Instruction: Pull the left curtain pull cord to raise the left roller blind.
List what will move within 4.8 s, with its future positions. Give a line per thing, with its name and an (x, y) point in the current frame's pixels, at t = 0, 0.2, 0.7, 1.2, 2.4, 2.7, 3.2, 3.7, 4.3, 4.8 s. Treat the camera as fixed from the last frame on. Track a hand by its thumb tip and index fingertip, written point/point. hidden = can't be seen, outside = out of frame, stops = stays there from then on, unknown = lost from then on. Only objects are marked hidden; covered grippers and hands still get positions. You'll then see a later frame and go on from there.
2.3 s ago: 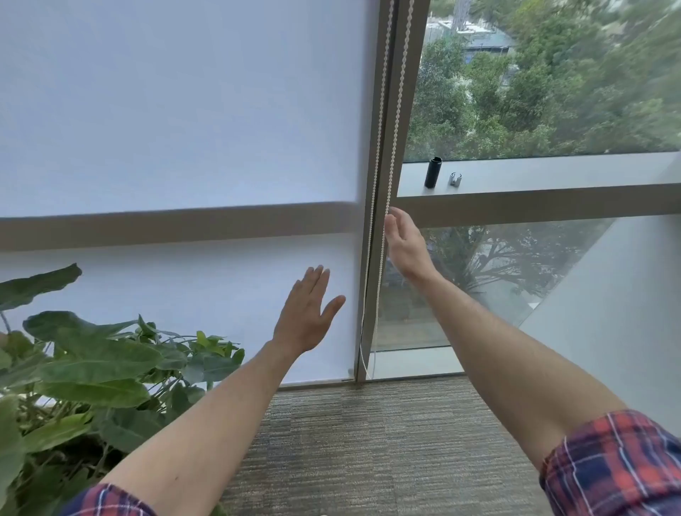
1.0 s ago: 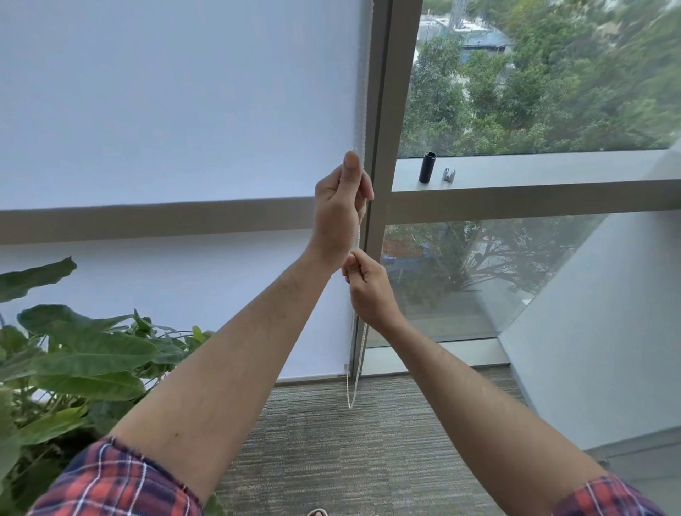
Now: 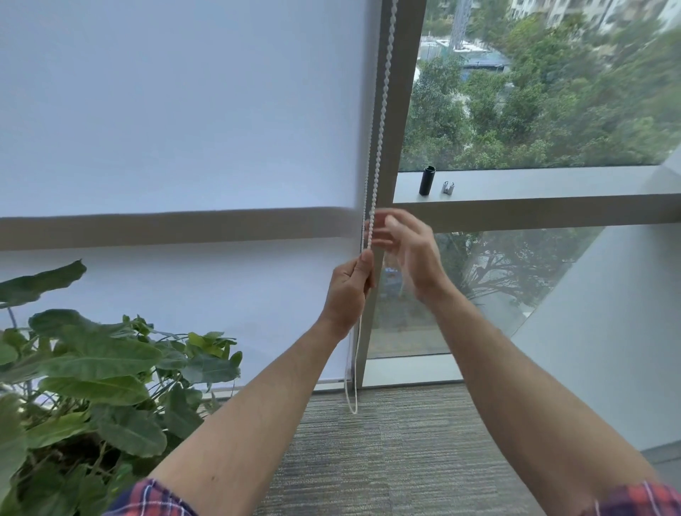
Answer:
white beaded pull cord: (370, 234) (373, 241) (379, 217) (374, 209) (375, 199) (383, 210) (389, 205) (374, 207) (367, 211) (387, 190)
wide white roller blind: (183, 186) (185, 184) (177, 172) (175, 175) (180, 179) (181, 175) (190, 172) (187, 161) (188, 165) (187, 153)
left hand: (366, 251)/(370, 284) (368, 269)/(373, 306) (370, 293)/(380, 325) (339, 192)/(370, 202) (366, 228)/(377, 253) (370, 243)/(378, 268) (345, 214)/(374, 226) (377, 167)/(390, 201) (365, 234)/(373, 260) (376, 262)/(387, 287)
right hand: (384, 223)/(369, 220) (384, 142)/(345, 156) (384, 176)/(371, 214) (371, 227)/(361, 263) (393, 135)/(346, 153) (390, 146)/(376, 188) (387, 211)/(373, 242) (368, 259)/(365, 288) (392, 216)/(366, 223) (387, 190)/(377, 223)

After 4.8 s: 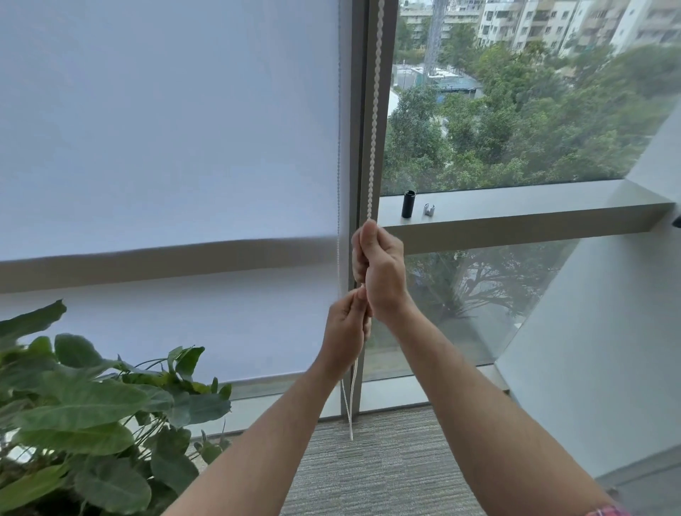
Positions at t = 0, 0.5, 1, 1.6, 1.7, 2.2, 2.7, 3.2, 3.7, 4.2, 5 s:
white beaded pull cord: (369, 218) (369, 248) (362, 239) (365, 251) (365, 258) (366, 237) (359, 249) (361, 225) (363, 266) (368, 222) (363, 231)
wide white roller blind: (170, 191) (185, 196) (188, 197) (190, 198) (191, 194) (197, 195) (192, 184) (206, 176) (190, 172) (194, 164) (183, 148)
left hand: (363, 289)/(374, 313) (335, 258)/(357, 257) (358, 220)/(373, 244) (363, 276)/(373, 296) (362, 279)/(374, 299) (348, 273)/(373, 283) (348, 214)/(373, 214) (359, 240)/(372, 253) (363, 309)/(375, 319) (365, 330)/(379, 339) (362, 239)/(379, 265)
right hand: (367, 220)/(360, 252) (364, 266)/(357, 294) (354, 315)/(350, 339) (372, 199)/(340, 204) (369, 180)/(337, 194) (368, 188)/(355, 218) (353, 285)/(348, 309) (346, 299)/(349, 322) (367, 188)/(335, 206) (364, 228)/(354, 257) (349, 319)/(350, 341)

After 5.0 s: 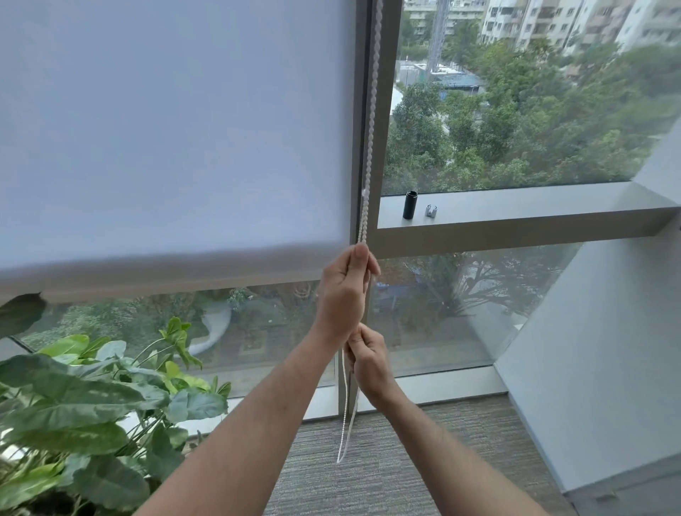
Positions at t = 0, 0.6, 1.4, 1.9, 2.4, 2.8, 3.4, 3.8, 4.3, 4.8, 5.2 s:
white beaded pull cord: (363, 234) (357, 237) (356, 229) (358, 229) (351, 230) (355, 243) (357, 232) (359, 206) (359, 210) (357, 131) (365, 139)
wide white roller blind: (176, 147) (169, 142) (155, 130) (161, 110) (165, 88) (162, 80) (164, 51) (164, 33) outside outside outside
left hand: (362, 243)/(379, 271) (354, 288)/(366, 311) (335, 293)/(361, 299) (353, 216)/(378, 241) (350, 246)/(362, 273) (355, 270)/(365, 299) (336, 272)/(362, 280) (357, 209)/(379, 231) (356, 267)/(370, 288) (338, 249)/(360, 250) outside/(399, 12)
right hand: (348, 324)/(348, 348) (380, 225)/(342, 240) (352, 232)/(342, 267) (348, 319)/(347, 344) (368, 274)/(338, 278) (363, 155)/(329, 169) (352, 263)/(342, 287) (349, 288)/(344, 312) (375, 158)/(338, 172) (359, 85)/(338, 122) (359, 183)/(347, 219)

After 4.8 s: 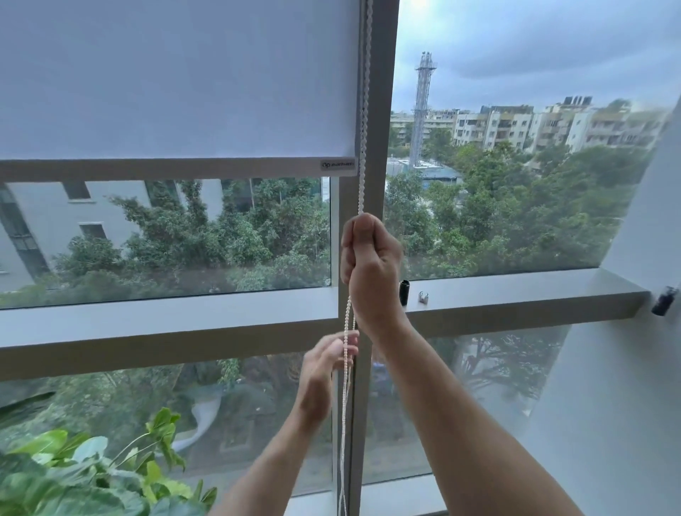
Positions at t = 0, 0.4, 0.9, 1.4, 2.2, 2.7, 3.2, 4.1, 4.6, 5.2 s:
white beaded pull cord: (359, 250) (364, 251) (375, 197) (368, 192) (372, 48) outside outside outside outside outside
wide white roller blind: (179, 89) (160, 34) outside outside outside outside hidden hidden hidden hidden
left hand: (342, 341)/(360, 340) (353, 170)/(386, 175) (378, 212)/(398, 230) (372, 283)/(386, 303) outside/(416, 11) (376, 4)/(407, 49) (379, 135)/(388, 183) outside outside (355, 45)/(376, 100)
right hand: (359, 218)/(344, 245) (359, 286)/(350, 316) (400, 211)/(361, 219) (373, 73)/(351, 99) (362, 183)/(348, 221) (414, 12)/(356, 45) outside (355, 85)/(356, 120) outside outside

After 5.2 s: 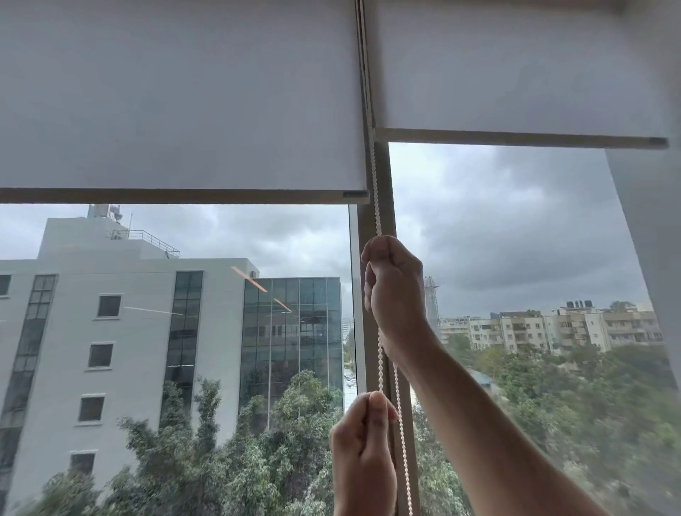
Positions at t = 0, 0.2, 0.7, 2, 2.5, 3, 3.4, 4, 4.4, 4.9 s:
white beaded pull cord: (379, 287) (383, 254) (379, 269) (379, 225) (381, 216) (386, 181) (377, 189) (380, 160) (385, 183) (384, 158)
wide white roller blind: (181, 101) (174, 86) (166, 48) outside outside outside outside outside outside outside
left hand: (380, 393)/(399, 423) (344, 359)/(377, 387) (370, 186)/(389, 204) (381, 295)/(407, 321) (371, 132)/(392, 149) (382, 184)/(413, 195) (375, 214)/(400, 232) (339, 205)/(372, 232) (380, 132)/(399, 154) (383, 171)/(410, 188)
right hand: (372, 258)/(361, 264) (373, 271)/(365, 291) (372, 319)/(365, 354) (377, 208)/(354, 202) (378, 246)/(367, 276) (424, 146)/(378, 180) (380, 119)/(360, 133) (376, 188)/(359, 205) (382, 240)/(373, 276) (428, 151)/(380, 177)

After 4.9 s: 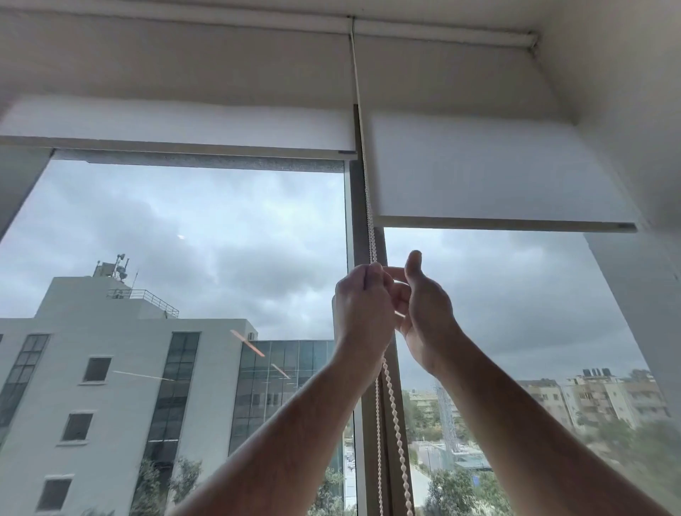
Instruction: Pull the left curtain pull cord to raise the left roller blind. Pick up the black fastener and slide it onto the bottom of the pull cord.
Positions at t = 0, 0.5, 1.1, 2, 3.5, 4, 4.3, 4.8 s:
white beaded pull cord: (373, 261) (377, 278) (371, 261) (367, 247) (385, 414) outside outside outside
wide white roller blind: (176, 87) (163, 77) (168, 72) (160, 64) hidden hidden hidden hidden
left hand: (374, 270)/(397, 286) (380, 328)/(400, 355) (352, 266)/(374, 289) (366, 253)/(385, 274) (401, 499)/outside outside outside outside
right hand: (411, 254)/(371, 274) (379, 249)/(362, 236) (368, 284)/(353, 304) (388, 269)/(356, 291) (379, 422)/(376, 404) outside outside outside

